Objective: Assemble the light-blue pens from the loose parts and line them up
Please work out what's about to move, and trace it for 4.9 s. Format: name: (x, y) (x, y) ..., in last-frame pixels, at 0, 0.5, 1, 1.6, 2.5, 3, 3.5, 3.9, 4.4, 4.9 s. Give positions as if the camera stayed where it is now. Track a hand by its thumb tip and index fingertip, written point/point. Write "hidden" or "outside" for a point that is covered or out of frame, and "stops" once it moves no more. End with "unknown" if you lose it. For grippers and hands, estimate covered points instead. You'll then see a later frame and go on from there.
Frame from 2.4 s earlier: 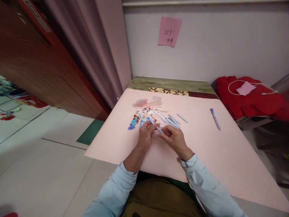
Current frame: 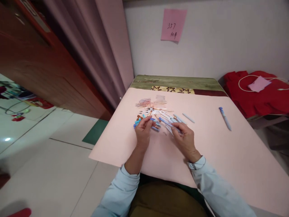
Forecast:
light-blue pen: (167, 124) (167, 125) (166, 126) (163, 127) (223, 113) (222, 118) (222, 116) (223, 114) (226, 119) (226, 119)
blue pen topper: (153, 119) (153, 119) (153, 119) (153, 119) (220, 104) (218, 109) (218, 108) (221, 107) stops
left hand: (153, 120)/(151, 117) (152, 120)/(151, 116) (153, 121)/(153, 116) (153, 121)/(152, 116) (125, 124)/(121, 120) unknown
right hand: (173, 128)/(171, 126) (172, 130)/(170, 128) (172, 130)/(170, 129) (168, 131)/(169, 129) (229, 118)/(228, 120) (229, 115)/(230, 120) (221, 116)/(228, 119) (221, 117)/(226, 114) (197, 111)/(195, 112) (195, 113)/(193, 113)

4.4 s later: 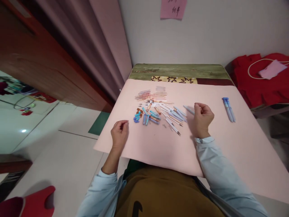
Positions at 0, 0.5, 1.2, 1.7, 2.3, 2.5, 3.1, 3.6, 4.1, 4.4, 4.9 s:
light-blue pen upper barrel: (144, 119) (144, 119) (145, 118) (145, 116) (151, 121) (150, 121) (151, 124) (148, 125) (149, 127) stops
left hand: (127, 123)/(128, 122) (128, 124)/(129, 123) (145, 122)/(144, 122) (143, 120)/(143, 120) (152, 125)/(150, 124) (150, 125)/(146, 125) (155, 131)/(151, 118) (152, 129)/(146, 121) (151, 130)/(148, 122) (149, 130)/(148, 125) (148, 129)/(148, 125)
right hand: (198, 103)/(196, 104) (195, 106)/(193, 105) (194, 106)/(191, 106) (187, 108)/(184, 108) (174, 120)/(171, 120) (179, 115)/(176, 116) (169, 113)/(166, 113) (164, 111)/(165, 111) (161, 112)/(163, 110) (163, 115)/(163, 114) (155, 134)/(156, 132)

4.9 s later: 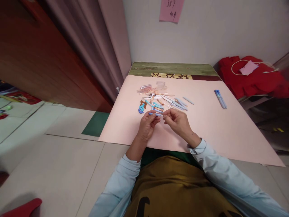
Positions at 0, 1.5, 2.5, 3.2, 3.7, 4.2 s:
right hand: (164, 116)/(163, 116) (174, 117)/(172, 116) (175, 114)/(174, 114) (166, 118)/(165, 119) (162, 120)/(163, 120) (166, 116)/(168, 118)

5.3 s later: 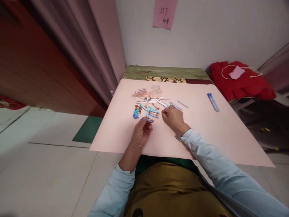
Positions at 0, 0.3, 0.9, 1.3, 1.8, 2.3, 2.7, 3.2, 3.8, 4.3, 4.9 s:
left hand: (147, 118)/(148, 119) (146, 118)/(148, 119) (146, 117)/(148, 119) (149, 119)/(150, 120) (148, 121)/(150, 122) (146, 119)/(147, 121) (145, 119)/(147, 121) (145, 119)/(147, 119) (148, 119)/(148, 119) (156, 125)/(154, 122) (154, 123)/(153, 121)
right hand: (164, 112)/(163, 113) (162, 105)/(161, 105) (158, 108)/(158, 110) (158, 120)/(158, 120) (154, 124)/(155, 123) (152, 129)/(152, 118) (152, 131)/(149, 121) (181, 114)/(179, 114) (184, 112)/(182, 112) stops

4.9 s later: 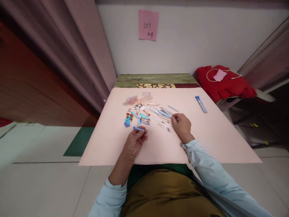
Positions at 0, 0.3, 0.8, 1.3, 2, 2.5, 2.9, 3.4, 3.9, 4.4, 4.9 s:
light-blue pen upper barrel: (139, 129) (138, 128) (139, 128) (139, 128) (138, 127) (139, 128) (139, 128) (131, 128) (133, 127) (134, 128) (138, 129)
light-blue pen lower barrel: (167, 112) (168, 112) (177, 113) (175, 119) (167, 127) (170, 123) (159, 134) (159, 136) (158, 140) (153, 138) (157, 135)
white pen refill: hidden hidden hidden hidden (160, 122) (161, 120) (149, 129) (147, 130) stops
left hand: (144, 131)/(144, 129) (143, 130)/(144, 128) (144, 130)/(144, 129) (143, 129)/(143, 128) (143, 129)/(143, 128) (143, 129)/(143, 128) (143, 129)/(144, 128) (136, 126)/(136, 125) (136, 126)/(136, 125) (139, 128)/(139, 127) (143, 130)/(144, 129)
right hand: (173, 118)/(173, 117) (174, 117)/(174, 117) (180, 119)/(179, 115) (178, 121)/(175, 119) (168, 128)/(168, 128) (170, 125)/(169, 126) (157, 137)/(156, 138) (163, 136)/(161, 138) (160, 142)/(159, 144) (154, 139)/(154, 141) (156, 136)/(156, 134)

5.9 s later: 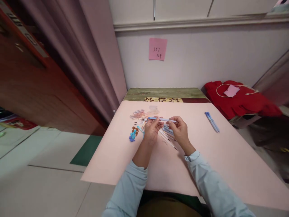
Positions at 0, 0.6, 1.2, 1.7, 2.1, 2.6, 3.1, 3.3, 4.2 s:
light-blue pen lower barrel: (169, 121) (167, 120) (167, 120) (166, 120) (166, 121) (165, 121) (164, 121) (164, 121) (162, 123)
right hand: (169, 121)/(170, 120) (167, 121)/(168, 120) (169, 120)/(169, 125) (168, 121)/(169, 123) (166, 122)/(169, 120) (166, 122)/(167, 124) (167, 123)/(166, 129) (168, 123)/(166, 131) (164, 126)/(163, 126)

